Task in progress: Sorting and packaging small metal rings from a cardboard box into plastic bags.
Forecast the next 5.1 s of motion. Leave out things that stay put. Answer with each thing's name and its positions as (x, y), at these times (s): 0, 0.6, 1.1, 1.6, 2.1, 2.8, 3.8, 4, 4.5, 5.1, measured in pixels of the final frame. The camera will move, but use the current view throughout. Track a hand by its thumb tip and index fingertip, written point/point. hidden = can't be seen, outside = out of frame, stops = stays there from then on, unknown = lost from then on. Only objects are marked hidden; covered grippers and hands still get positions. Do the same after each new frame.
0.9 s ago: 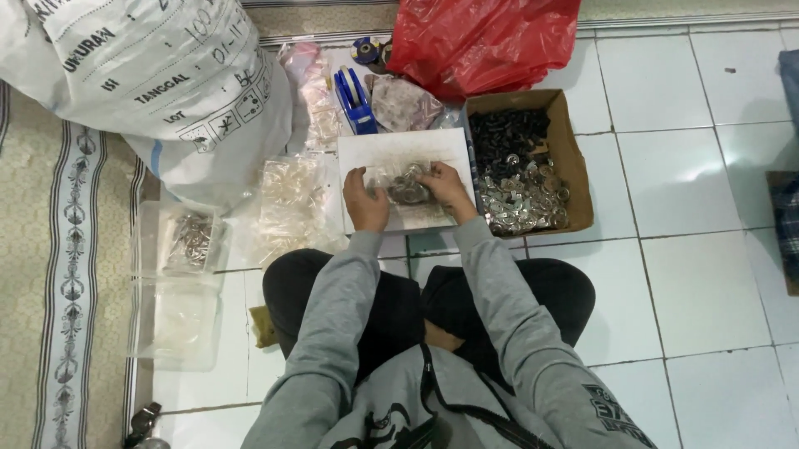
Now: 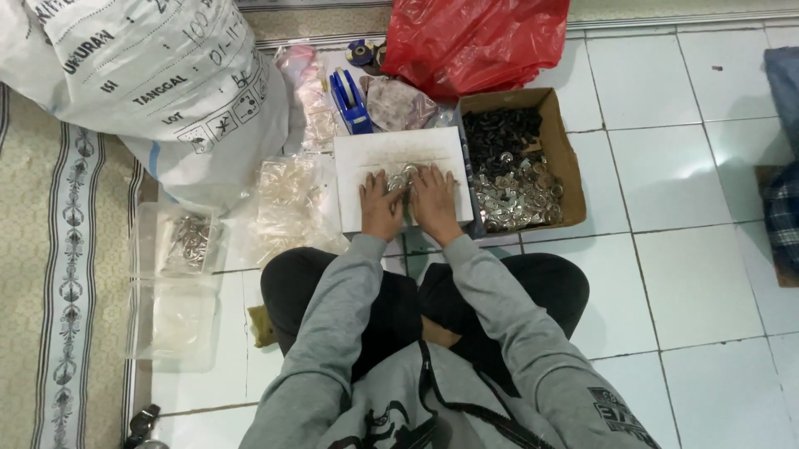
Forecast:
small clear plastic bag of metal rings: (404, 182) (408, 182) (414, 174) (412, 177) (410, 171) (410, 180) (246, 207) (205, 219) (160, 229) (152, 238)
left hand: (400, 201)/(404, 190) (407, 204)/(397, 175) (407, 204)/(407, 180) (401, 179)/(385, 181) (387, 166)/(382, 165) (403, 174)/(400, 174) (219, 220)/(231, 213) (180, 237)/(191, 228) (143, 249)/(154, 237) (107, 255)/(122, 253)
right hand: (414, 189)/(410, 173) (407, 198)/(414, 169) (410, 202)/(414, 176) (427, 174)/(453, 165) (434, 157)/(439, 155) (410, 161)/(415, 156) (265, 170)/(261, 172) (220, 178)/(213, 184) (147, 196)/(151, 200) (145, 202)/(144, 205)

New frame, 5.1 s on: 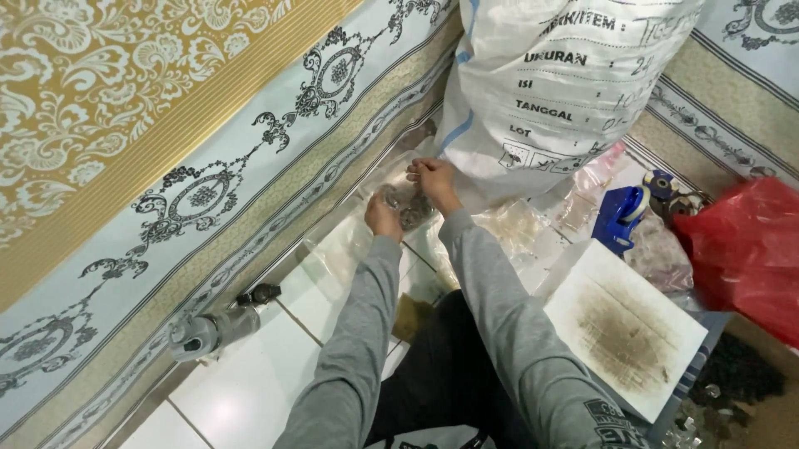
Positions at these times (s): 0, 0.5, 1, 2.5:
small clear plastic bag of metal rings: (401, 195) (398, 187) (420, 190) (407, 219)
left hand: (375, 186)/(376, 186) (375, 175)/(376, 178) (419, 206)/(410, 181) (461, 251)/(456, 245)
right hand: (417, 164)/(412, 163) (409, 170)/(417, 171) (438, 185)/(434, 173) (614, 424)/(624, 413)

